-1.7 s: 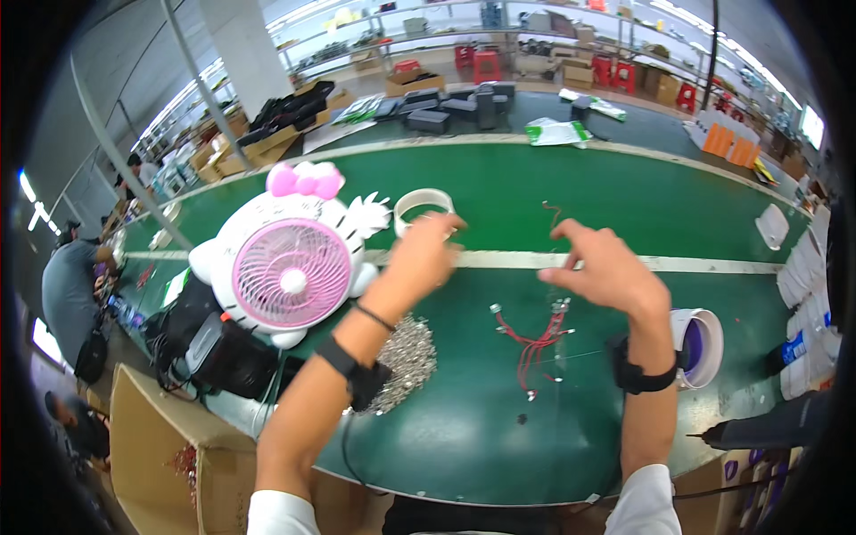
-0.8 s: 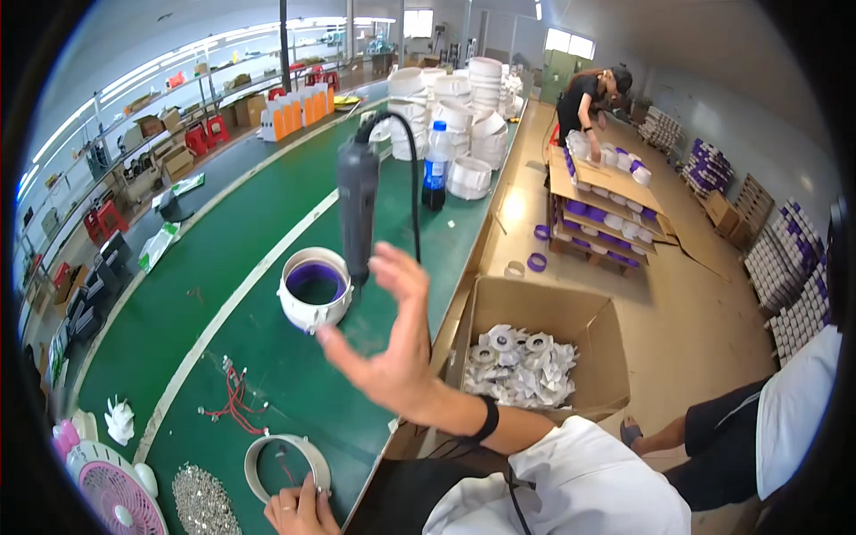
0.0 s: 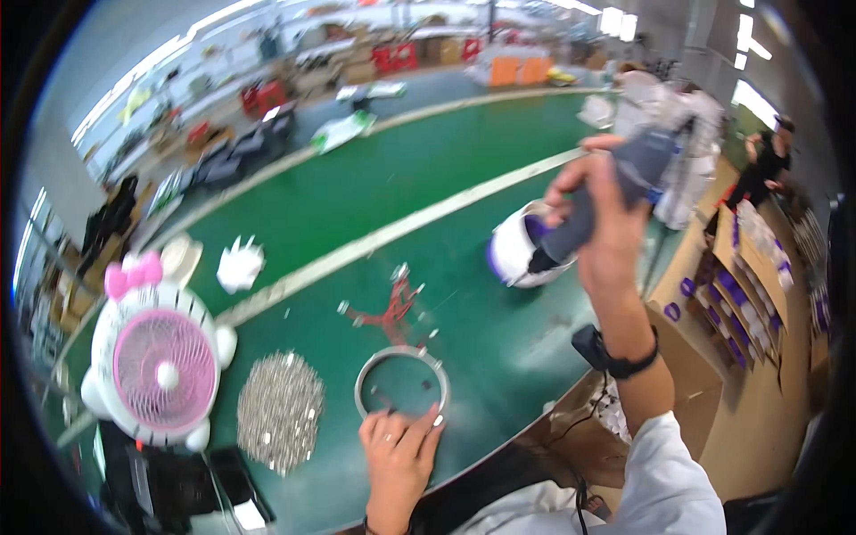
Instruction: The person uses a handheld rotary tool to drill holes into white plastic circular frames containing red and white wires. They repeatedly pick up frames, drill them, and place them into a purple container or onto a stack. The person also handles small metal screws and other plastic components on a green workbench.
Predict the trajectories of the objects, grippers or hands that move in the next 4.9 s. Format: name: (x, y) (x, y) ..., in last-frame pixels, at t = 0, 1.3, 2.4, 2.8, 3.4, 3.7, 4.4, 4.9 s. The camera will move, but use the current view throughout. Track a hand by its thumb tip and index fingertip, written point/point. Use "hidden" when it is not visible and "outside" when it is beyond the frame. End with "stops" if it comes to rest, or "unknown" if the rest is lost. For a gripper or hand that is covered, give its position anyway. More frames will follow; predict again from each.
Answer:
dark grey electric screwdriver: (609, 198) (486, 379) (517, 380) (521, 380) (524, 397) (555, 383) (566, 349) (517, 364)
left hand: (438, 428)/(436, 412) (445, 432)/(438, 414) (445, 433)/(438, 413) (447, 433)/(438, 413) (446, 432)/(439, 413) (446, 429)/(439, 420) (406, 448)/(396, 424) (429, 438)/(421, 424)
right hand: (595, 155)/(585, 145) (435, 396)/(442, 364) (452, 387)/(448, 365) (452, 393)/(444, 367) (434, 438)/(428, 389) (494, 440)/(477, 382) (542, 363)/(517, 349) (460, 413)/(444, 373)

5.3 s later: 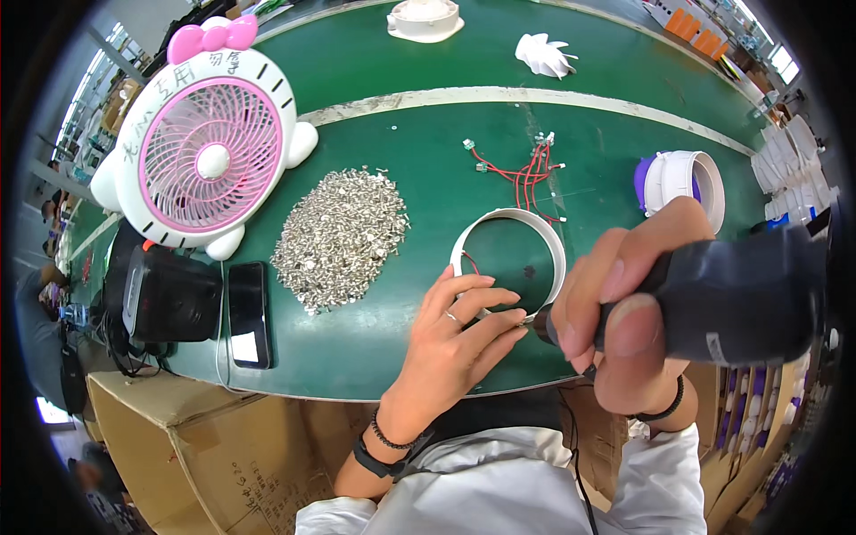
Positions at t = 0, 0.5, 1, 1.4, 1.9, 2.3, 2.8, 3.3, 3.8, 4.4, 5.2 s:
white plastic ring frame: (508, 266) (513, 269) (510, 270) (555, 271) (627, 441) (757, 314) (747, 239) (664, 25) (565, 6) (590, 5) (628, 13)
dark grey electric screwdriver: (695, 305) (733, 275) hidden hidden hidden hidden hidden hidden hidden hidden hidden
short red wire with connector: (472, 265) (471, 267) (470, 269) (517, 372) hidden hidden hidden hidden hidden hidden hidden
white fan impeller: (544, 56) (544, 56) (544, 56) (544, 56) (544, 56) (544, 56) (544, 56) (544, 56) (659, 58) (690, 67) (738, 393)
white plastic fan base: (425, 19) (425, 19) (425, 19) (425, 19) (425, 19) (532, 2) (519, 25) (539, 16) (563, 37) (591, 32) (629, 35)
left hand: (514, 334)/(517, 318) (498, 320)/(497, 308) (512, 336)/(525, 316) (501, 371)/(515, 346) (537, 115)/(523, 91) (521, 49)/(512, 32) (512, 60)/(504, 41) (622, 71)/(625, 50) (544, 53)/(557, 40) (568, 48)/(581, 37) (575, 41)/(593, 21)
right hand: (674, 352)/(641, 283) (793, 263)/(772, 223) (549, 331)/(587, 259) (555, 333)/(581, 310) (621, 490)/(638, 462) (731, 354)/(743, 347) (736, 279)/(747, 275) (680, 76)/(680, 48) (643, 108)/(652, 96) (675, 117)/(679, 114) (731, 417)/(742, 414)

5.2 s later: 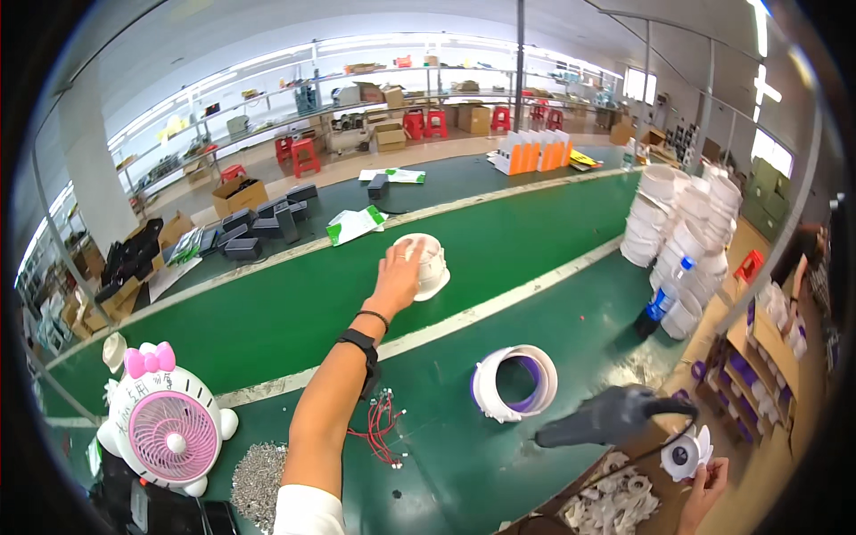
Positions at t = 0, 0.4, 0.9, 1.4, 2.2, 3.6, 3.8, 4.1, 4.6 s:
white plastic ring frame: (419, 257) (434, 261) (434, 261) (442, 247) (452, 279) stops
white plastic fan base: (425, 277) (432, 283) (432, 283) (438, 268) (452, 290) stops
left hand: (411, 269)/(422, 242) (375, 289)/(383, 267) outside/(417, 523) outside/(339, 531) outside/(338, 525) (374, 533)/(359, 509) (330, 514)/(315, 494) (318, 511)/(304, 492) (280, 446)/(267, 423)
right hand: (696, 469)/(710, 456) (670, 477)/(672, 480) (529, 262)/(524, 236) (448, 261)/(437, 238) (529, 284)/(538, 240) (529, 450)/(527, 428) (555, 405)/(553, 406) (563, 442)/(565, 431) (648, 446)/(645, 420)

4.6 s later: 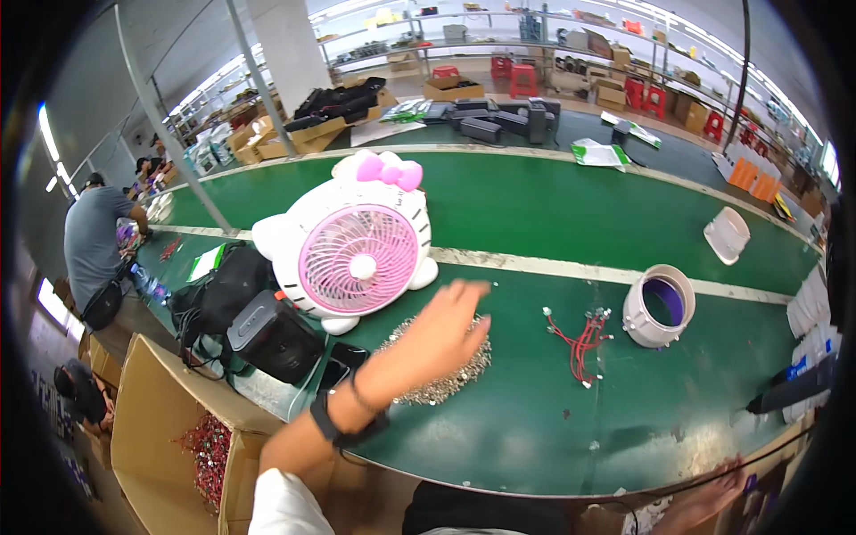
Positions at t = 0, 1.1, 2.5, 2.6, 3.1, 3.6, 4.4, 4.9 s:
dark grey electric screwdriver: (798, 388) (755, 480) (639, 450) (640, 453) (635, 462) (651, 482) (619, 475) (649, 481)
white plastic ring frame: (349, 167) (558, 404) (538, 416) (537, 416) (538, 416) (542, 418) (539, 418) (548, 419)
short red wire with connector: hidden (558, 416) (586, 423) (586, 423) (584, 423) (585, 421) (575, 421) (577, 421)
left hand: (492, 316)/(491, 288) (562, 361)/(579, 357) (552, 469)/(559, 457) (552, 469)/(559, 457) (552, 469)/(559, 457) (558, 471)/(560, 462) (533, 463)/(547, 455) (542, 467)/(550, 458)

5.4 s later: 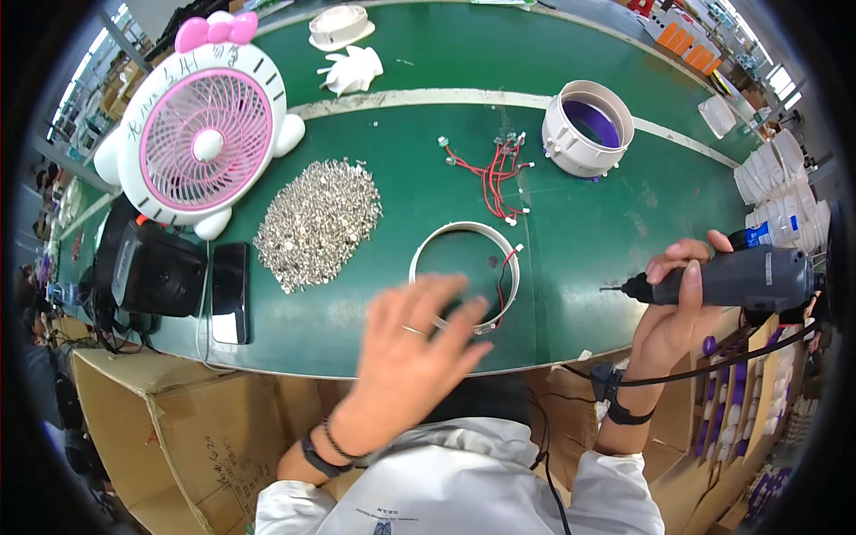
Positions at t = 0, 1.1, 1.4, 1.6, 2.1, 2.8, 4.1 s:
dark grey electric screwdriver: (729, 280) (755, 274) (766, 279) (752, 308) stops
white plastic ring frame: (464, 278) (460, 253) (428, 256) (433, 251) (402, 68) (432, 1) (465, 4)
short red wire with connector: (503, 277) (511, 218) hidden hidden hidden hidden hidden
white plastic fan base: (341, 28) (341, 28) (341, 28) (341, 28) (341, 28) (425, 29) (468, 27)
left hand: (457, 331)/(467, 299) (484, 187)/(484, 159) (475, 192)/(455, 158) (460, 210)/(408, 219) (458, 20)/(420, 37) outside (463, 5)/(468, 2)
right hand: (692, 264)/(712, 228) (715, 265)/(721, 237) (699, 277)/(700, 254) (675, 278)/(672, 265) (683, 330)/(691, 310) (696, 341)/(672, 337) (695, 340)/(669, 336)

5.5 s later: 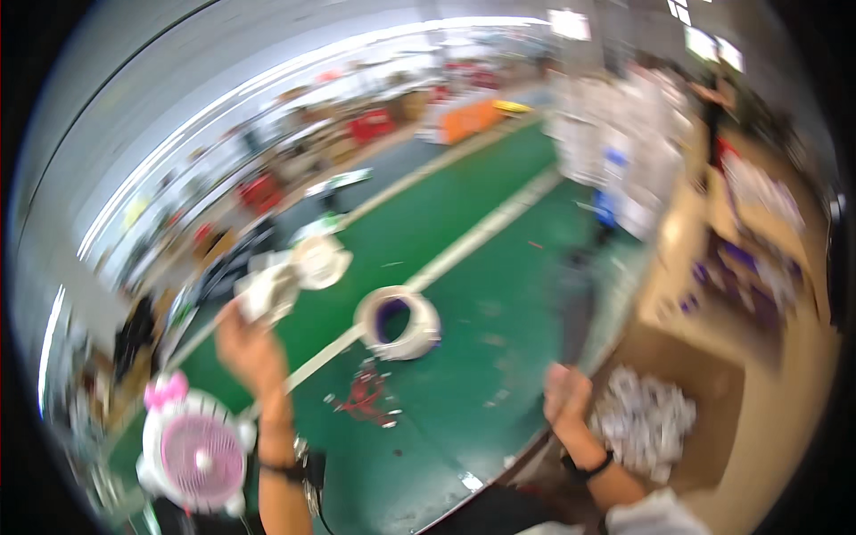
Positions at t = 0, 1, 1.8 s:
white plastic ring frame: (318, 254) (318, 254) (341, 233)
white plastic fan base: (325, 269) (325, 269) (351, 250)
left hand: (251, 319)/(243, 305) (324, 264)/(324, 255) (331, 248)/(338, 239)
right hand: (555, 369)/(554, 378) (566, 371)/(557, 394) (592, 385)/(577, 397)

